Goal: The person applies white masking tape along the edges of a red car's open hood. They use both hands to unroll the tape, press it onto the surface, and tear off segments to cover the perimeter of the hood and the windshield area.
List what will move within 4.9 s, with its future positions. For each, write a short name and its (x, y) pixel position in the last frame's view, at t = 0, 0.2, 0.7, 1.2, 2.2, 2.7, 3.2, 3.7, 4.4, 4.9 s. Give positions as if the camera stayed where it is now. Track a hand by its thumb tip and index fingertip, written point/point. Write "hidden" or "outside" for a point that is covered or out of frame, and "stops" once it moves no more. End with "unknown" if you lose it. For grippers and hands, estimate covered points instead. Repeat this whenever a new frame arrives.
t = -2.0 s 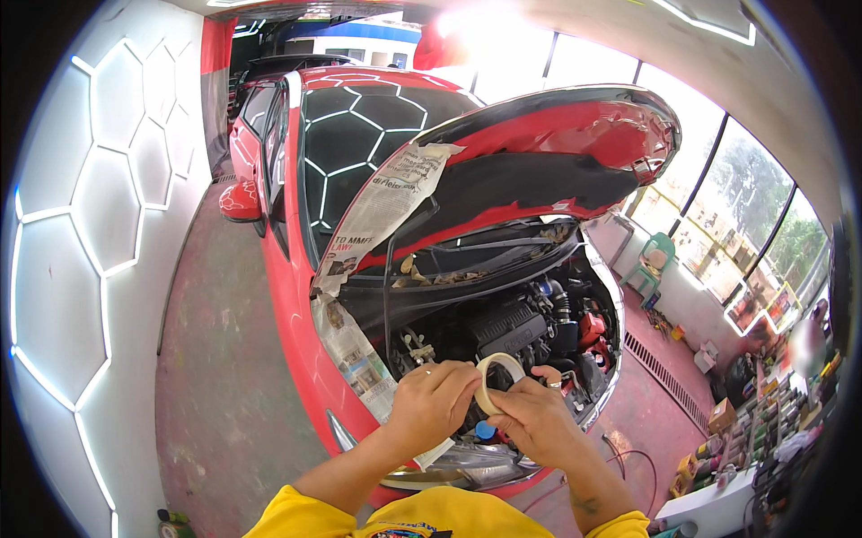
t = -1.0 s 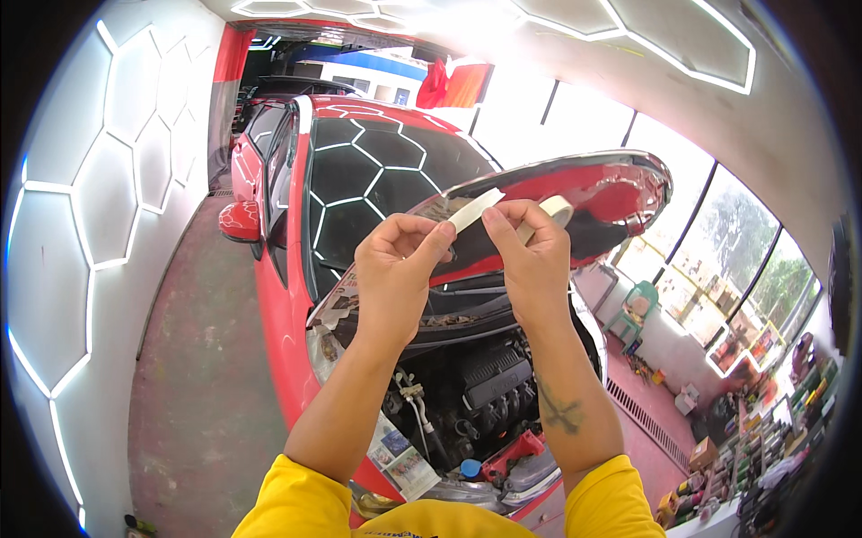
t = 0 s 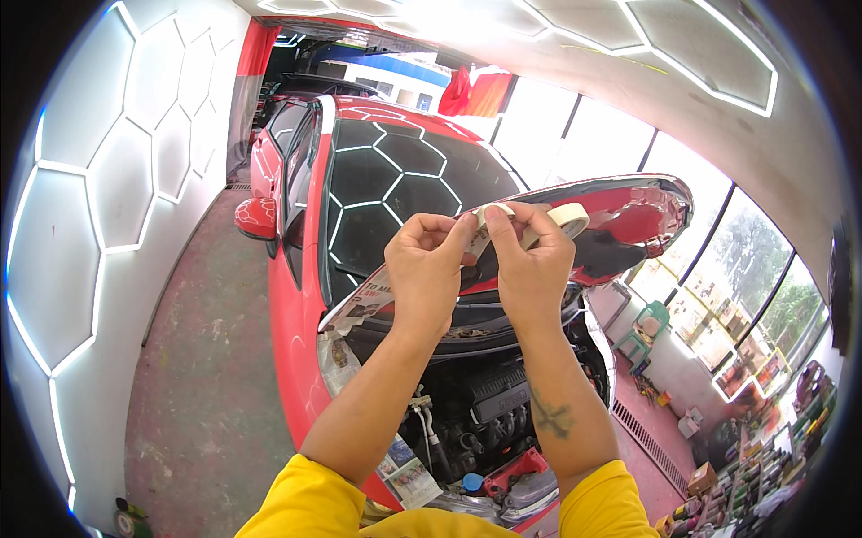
roll of masking tape: (568, 221) (568, 221) (566, 226) (588, 222) (570, 280) (498, 479) (679, 451) (624, 486) (588, 490) (588, 474)
left hand: (468, 215)/(460, 226) (469, 214)/(462, 225) (468, 215)/(460, 222) (457, 227)/(417, 210) (468, 223)/(459, 191) (457, 230)/(461, 185) (666, 477)/(684, 456) (616, 504)/(622, 487) (582, 494)/(577, 487) (578, 479)/(573, 475)
right hand: (491, 209)/(491, 210) (494, 209)/(494, 209) (496, 206)/(493, 214) (510, 204)/(521, 224) (502, 262)/(507, 278) (491, 477)/(518, 450) (657, 475)/(663, 457) (612, 506)/(613, 502) (591, 502)/(589, 501) (601, 477)/(596, 480)

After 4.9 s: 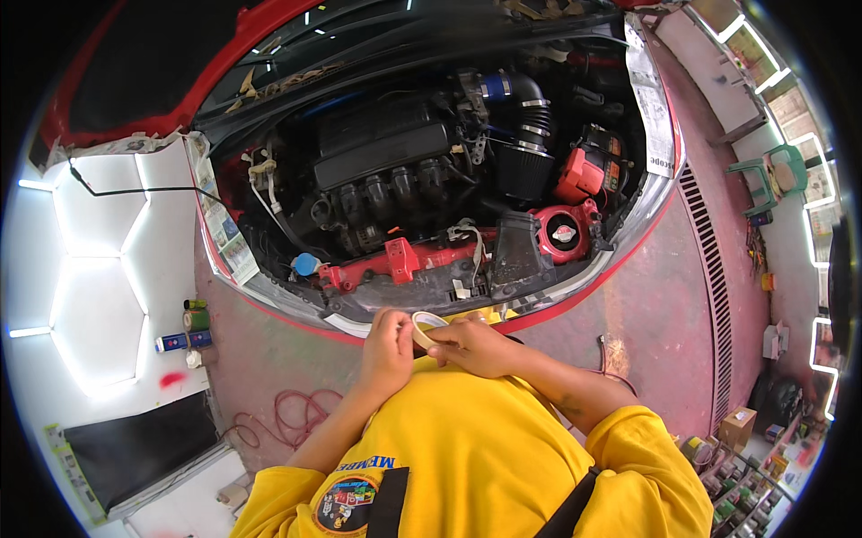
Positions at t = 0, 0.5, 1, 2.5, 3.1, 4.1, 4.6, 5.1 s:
roll of masking tape: (430, 331) (388, 258) hidden hidden hidden hidden hidden (581, 49)
left hand: (411, 328)/(405, 317) (354, 259)/(347, 256) (103, 179)/(101, 185) unknown
right hand: (430, 354)/(433, 353) (404, 297)/(383, 256) (182, 28)/(151, 1) unknown

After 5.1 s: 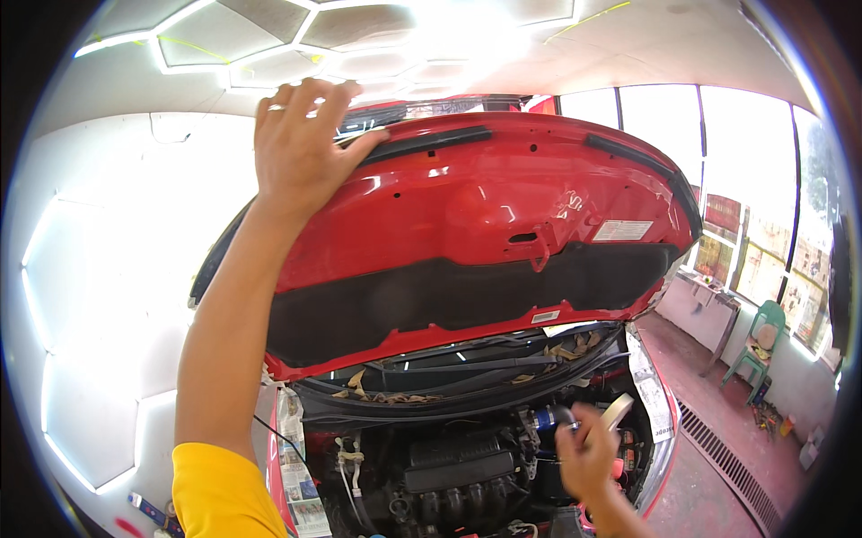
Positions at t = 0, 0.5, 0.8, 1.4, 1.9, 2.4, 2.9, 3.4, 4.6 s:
roll of masking tape: (617, 412) (590, 524) (614, 503) (575, 459) (546, 509) (531, 525) (555, 477) (588, 386) (566, 58)
strip of masking tape: hidden hidden hidden hidden hidden hidden hidden (553, 406) (415, 104)
left hand: (371, 131)/(355, 90) (560, 119)/(577, 80) (552, 148)/(540, 123) (568, 489)/(572, 464) (536, 529)/(530, 508) (516, 531)/(515, 524) (521, 475)/(514, 470) (512, 421)/(505, 422) (367, 110)/(354, 111)
right hand: (561, 432)/(573, 415) (575, 529)/(589, 506) (600, 507)/(623, 485) (561, 491)/(558, 468) (532, 531)/(534, 522) outside/(521, 535) (559, 510)/(558, 474) (595, 362)/(594, 340) (467, 95)/(473, 63)

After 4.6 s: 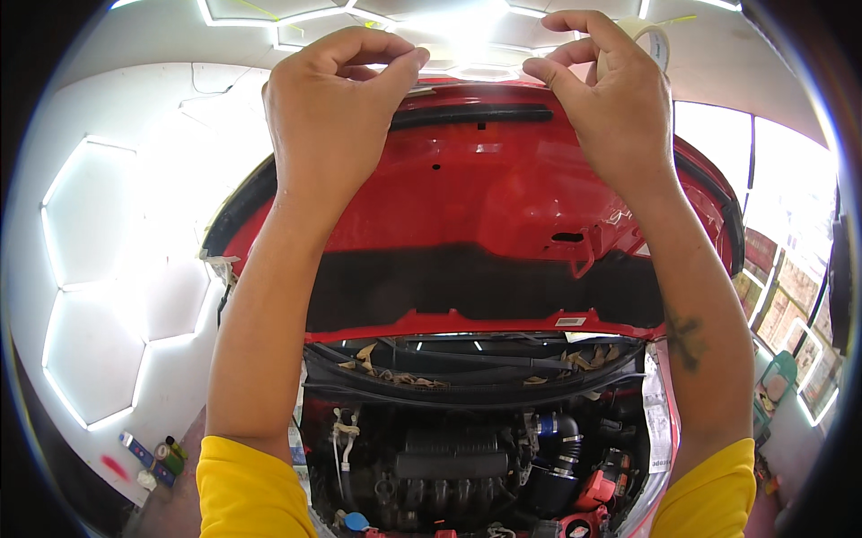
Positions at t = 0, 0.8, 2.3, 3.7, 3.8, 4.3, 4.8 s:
roll of masking tape: (649, 47) (611, 69) (739, 168) (620, 450) (618, 450) (617, 453) (631, 458)
strip of masking tape: (475, 59) (470, 89) (496, 79) (496, 79) (496, 79) hidden hidden
left hand: (418, 63)/(402, 64) (416, 98)/(406, 95) (498, 87)/(503, 33) (377, 108)/(373, 56) (378, 108)/(371, 54) (598, 488)/(621, 457) (610, 486)/(625, 456)
right hand: (534, 66)/(545, 33) (519, 92)/(528, 67) (662, 150)/(686, 122) (605, 456)/(631, 406) (604, 460)/(630, 405) (593, 486)/(642, 410) (610, 487)/(645, 418)

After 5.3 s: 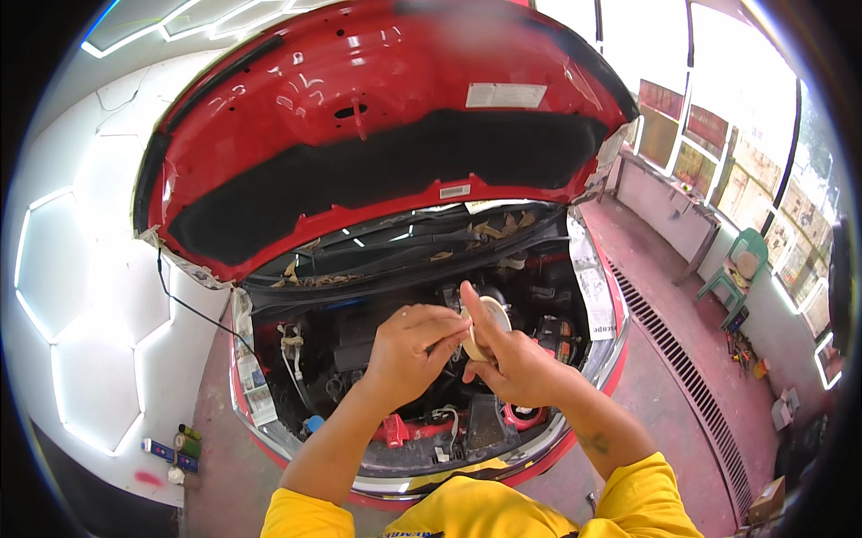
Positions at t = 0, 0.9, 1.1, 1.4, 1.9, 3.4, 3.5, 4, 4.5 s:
roll of masking tape: (485, 327) (429, 234) (460, 209) (596, 147) (453, 91) outside outside outside outside
strip of masking tape: hidden (379, 253) (399, 217) (356, 153) (362, 90) (284, 19) (280, 11) (289, 18) (289, 19)
left hand: (459, 340)/(464, 314) (349, 259)/(341, 261) (352, 223)/(343, 226) (325, 166)/(310, 173) (311, 82)/(293, 85) (254, 38)/(244, 45) (247, 31)/(236, 38) (260, 38)/(251, 46) (260, 39)/(253, 46)
right hand: (483, 370)/(467, 285) (424, 257)/(417, 206) (447, 201)/(440, 164) (603, 132)/(602, 123) (372, 123)/(384, 108) (329, 7)/(342, 0) outside (328, 9)/(345, 3) (327, 8)/(346, 4)

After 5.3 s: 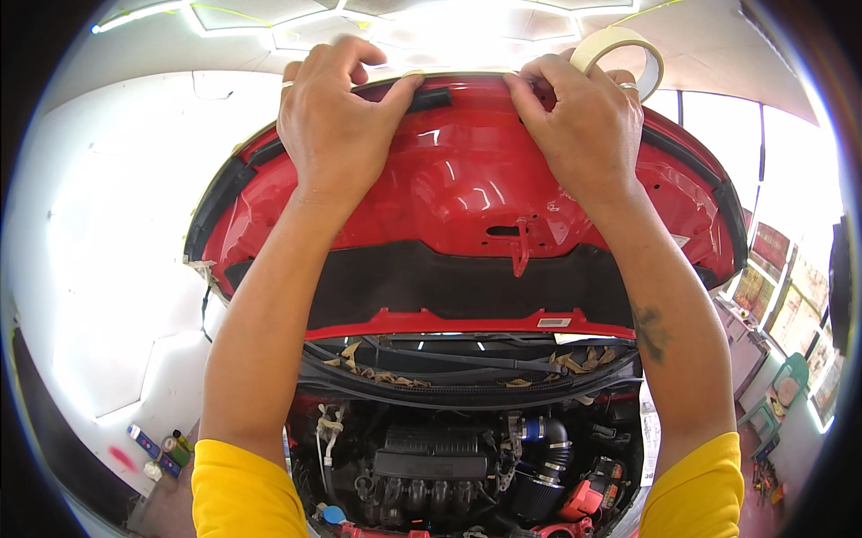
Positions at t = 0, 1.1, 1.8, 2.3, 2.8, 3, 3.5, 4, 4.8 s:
roll of masking tape: (618, 63) (695, 125) (692, 127) (677, 121) (745, 288) (589, 469) (571, 496) (577, 503) (561, 516)
strip of masking tape: (462, 70) (485, 70) (485, 70) (497, 75) hidden hidden hidden hidden hidden
left hand: (407, 82)/(380, 65) (495, 72)/(493, 17) (454, 86)/(452, 53) (500, 79)/(497, 78) (480, 50)/outside (390, 248)/(346, 213) (551, 526)/(561, 493) (551, 528)/(555, 504) (537, 515)/(539, 509)
right hand: (515, 79)/(534, 82) (587, 115)/(624, 99) (587, 116)/(626, 97) (584, 116)/(623, 101) (663, 279)/(700, 231) (579, 463)/(595, 429) (552, 522)/(612, 474) (555, 528)/(593, 493) outside/(563, 502)

